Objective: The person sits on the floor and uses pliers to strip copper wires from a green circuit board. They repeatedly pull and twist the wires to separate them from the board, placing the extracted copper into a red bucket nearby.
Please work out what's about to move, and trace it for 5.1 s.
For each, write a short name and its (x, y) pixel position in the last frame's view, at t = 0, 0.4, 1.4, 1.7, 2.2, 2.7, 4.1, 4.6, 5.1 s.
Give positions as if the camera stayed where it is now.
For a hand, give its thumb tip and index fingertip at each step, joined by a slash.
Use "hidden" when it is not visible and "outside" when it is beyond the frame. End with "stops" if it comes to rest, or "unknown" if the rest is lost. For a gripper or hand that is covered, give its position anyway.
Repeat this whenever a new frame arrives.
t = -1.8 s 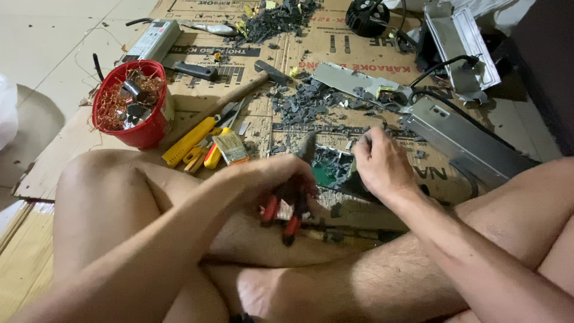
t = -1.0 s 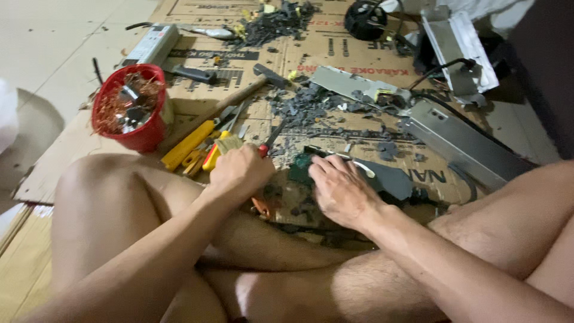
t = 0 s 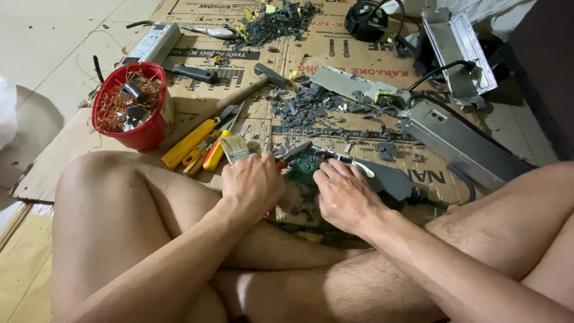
red and black pliers: (283, 163) (283, 164) (274, 168) (273, 169) (285, 163) (250, 150) (242, 174) (241, 173) (245, 182)
green circuit board with gray potting: (368, 177) (367, 178) (363, 178) (337, 176) (344, 177) stops
left hand: (271, 174)/(263, 169) (266, 177)/(263, 162) (261, 176)/(260, 162) (263, 183)/(262, 162) (267, 165)/(269, 157) (286, 174)/(277, 160) (281, 179)/(265, 179) (277, 170)/(268, 172) (275, 184)/(272, 182)
right hand: (325, 193)/(323, 189) (326, 194)/(323, 186) (324, 189)/(325, 187) (349, 164)/(347, 169) (350, 169)/(355, 172) stops

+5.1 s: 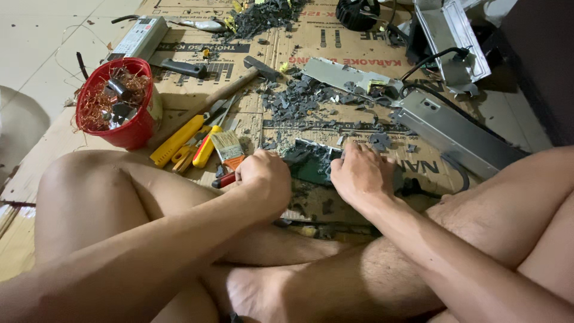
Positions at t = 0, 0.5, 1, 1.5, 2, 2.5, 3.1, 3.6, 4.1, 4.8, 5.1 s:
red and black pliers: (230, 178) (225, 181) (264, 194) (290, 161) (281, 161) (259, 167) (242, 170) (242, 170) (242, 170) (233, 144) (236, 145)
green circuit board with gray potting: (332, 165) (329, 167) (331, 165) (333, 172) (331, 173) (328, 170) (328, 170) (328, 170) (348, 167) (367, 123) (358, 137)
left hand: (266, 179)/(263, 177) (269, 184)/(263, 178) (296, 186)/(286, 196) (282, 174)/(276, 179) (270, 171)/(270, 153) (265, 181)/(250, 155) (326, 153)/(328, 154) (275, 155)/(271, 157) (266, 140)/(265, 140) (247, 162)/(233, 146) (255, 159)/(240, 146)
right hand: (341, 163)/(344, 163) (341, 161)/(346, 163) (346, 143)/(340, 159) (340, 142)/(338, 143) (342, 148)/(343, 148) (354, 143)/(346, 153) (334, 148)/(338, 152) (307, 165)/(315, 167) (348, 184)/(365, 156) (363, 143)/(386, 129) (364, 158)/(378, 139)

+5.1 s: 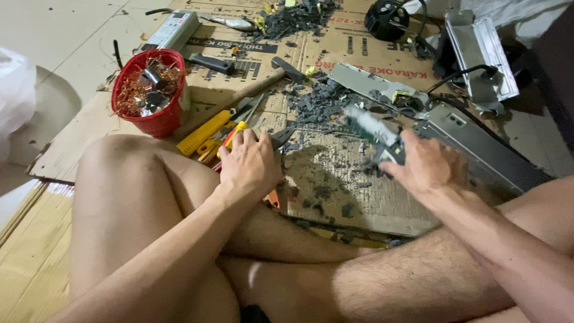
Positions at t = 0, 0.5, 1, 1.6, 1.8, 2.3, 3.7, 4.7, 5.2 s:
red and black pliers: (274, 143) (270, 141) (220, 143) stops
green circuit board with gray potting: (389, 145) (389, 150) (394, 147) (400, 149) (412, 136) (434, 133) (394, 149) (391, 151) (385, 152)
orange-handled paintbrush: (272, 192) (272, 192) (266, 153) (301, 130) (336, 186) (350, 152) (282, 103) (289, 132) (281, 147)
left hand: (278, 158)/(264, 145) (259, 157)/(247, 144) (277, 192)/(284, 180) (309, 145)/(292, 133) (340, 191)/(333, 192) (341, 167)/(343, 151) (288, 107)/(280, 104) (285, 127)/(277, 125) (283, 145)/(269, 150)
right hand: (386, 167)/(402, 150) (373, 176)/(401, 163) (377, 164)/(406, 149) (375, 170)/(406, 152) (382, 154)/(419, 141) (401, 141)/(448, 137) (365, 169)/(400, 158) (374, 165)/(406, 152) (362, 170)/(394, 153)

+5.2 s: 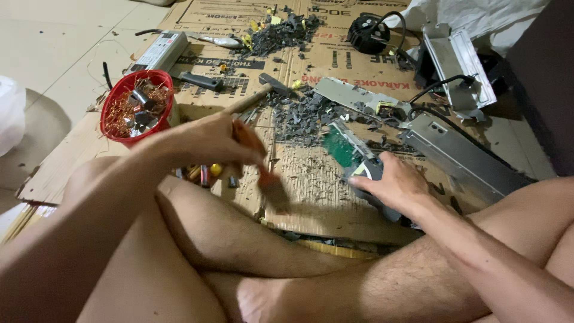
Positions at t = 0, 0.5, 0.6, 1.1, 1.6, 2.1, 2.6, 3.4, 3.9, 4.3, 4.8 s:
green circuit board with gray potting: (364, 166) (349, 168) (350, 170) (349, 171) (351, 173) (353, 172) (353, 173) (347, 178) stops
orange-handled paintbrush: (262, 166) (223, 137) (215, 168) (255, 168) (307, 159) (298, 138) (310, 139) (227, 165) (239, 164) (258, 187) (258, 187)
yellow and red screwdriver: (216, 168) (216, 168) (216, 168) (216, 168) (216, 168) (216, 168) (216, 168) (216, 168) (216, 168) (250, 152) (254, 150)
left hand: (268, 161)/(255, 166) (243, 138)/(237, 134) (231, 175)/(232, 171) (264, 156)/(259, 151) (308, 147)/(307, 141) (294, 129)/(295, 125) (305, 125)/(302, 129) (280, 177)/(279, 177) (264, 172)/(263, 178) (240, 168)/(240, 167) (268, 168)/(271, 152)
right hand: (348, 181)/(379, 163) (333, 186)/(361, 174) (335, 184)/(361, 173) (345, 190)/(361, 172) (345, 208)/(370, 182) (350, 209)/(374, 178) (343, 212)/(368, 178) (356, 211)/(361, 169) (341, 204)/(353, 166) (336, 202)/(355, 165) (335, 202)/(355, 165)

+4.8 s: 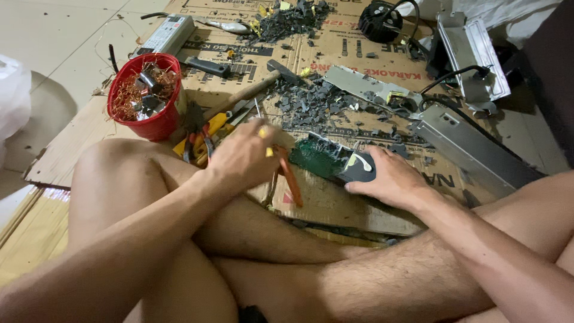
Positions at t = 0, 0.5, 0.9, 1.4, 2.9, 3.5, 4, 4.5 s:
green circuit board with gray potting: (353, 166) (353, 166) (353, 164) (350, 171) (349, 174) stops
thin wooden-handled prying tool: hidden (236, 121) (237, 122) (322, 168) (333, 166) (336, 158) (348, 156) hidden
left hand: (277, 152)/(280, 136) (229, 150)/(225, 141) (226, 137)/(221, 137) (313, 176)/(309, 183) (320, 160)/(324, 168) (323, 157)/(323, 163) (338, 144)/(335, 147) (335, 139)/(336, 141)
right hand: (344, 189)/(364, 153) (345, 192)/(364, 154) (340, 185)/(361, 151) (341, 197)/(353, 160) (349, 191)/(352, 164) (338, 201)/(351, 167) (335, 200)/(353, 163) (335, 202)/(353, 168)

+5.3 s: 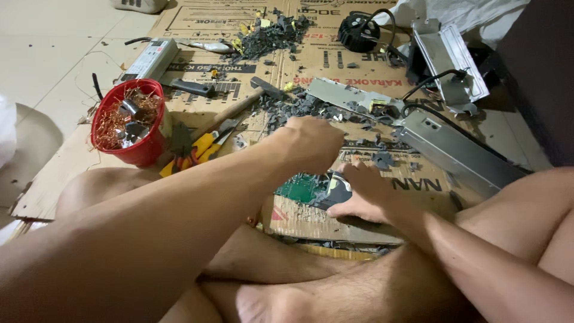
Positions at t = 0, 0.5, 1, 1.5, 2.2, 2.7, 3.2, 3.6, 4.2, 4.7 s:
green circuit board with gray potting: (335, 190) (290, 167) (308, 181) (326, 187) (343, 190) (339, 189) (339, 186) (341, 186) (340, 186) (334, 185)
thin wooden-handled prying tool: hidden hidden hidden hidden hidden (310, 170) (312, 180) (315, 189) (310, 194) (306, 199)
left hand: (324, 150)/(324, 155) (349, 170)/(349, 173) (363, 178)/(350, 180) (385, 191)/(379, 195) (325, 162)/(327, 180) (322, 172)/(319, 168) (337, 228)/(346, 220) (320, 186)/(329, 178) (338, 215)/(332, 222) (310, 194)/(312, 194)
right hand: (327, 214)/(340, 174) (324, 215)/(335, 176) (336, 212)/(346, 186) (351, 196)/(357, 183) (344, 223)/(352, 186) (341, 219)/(353, 181) (349, 214)/(353, 177) (345, 218)/(350, 178) (342, 214)/(350, 175) (332, 212)/(343, 177)

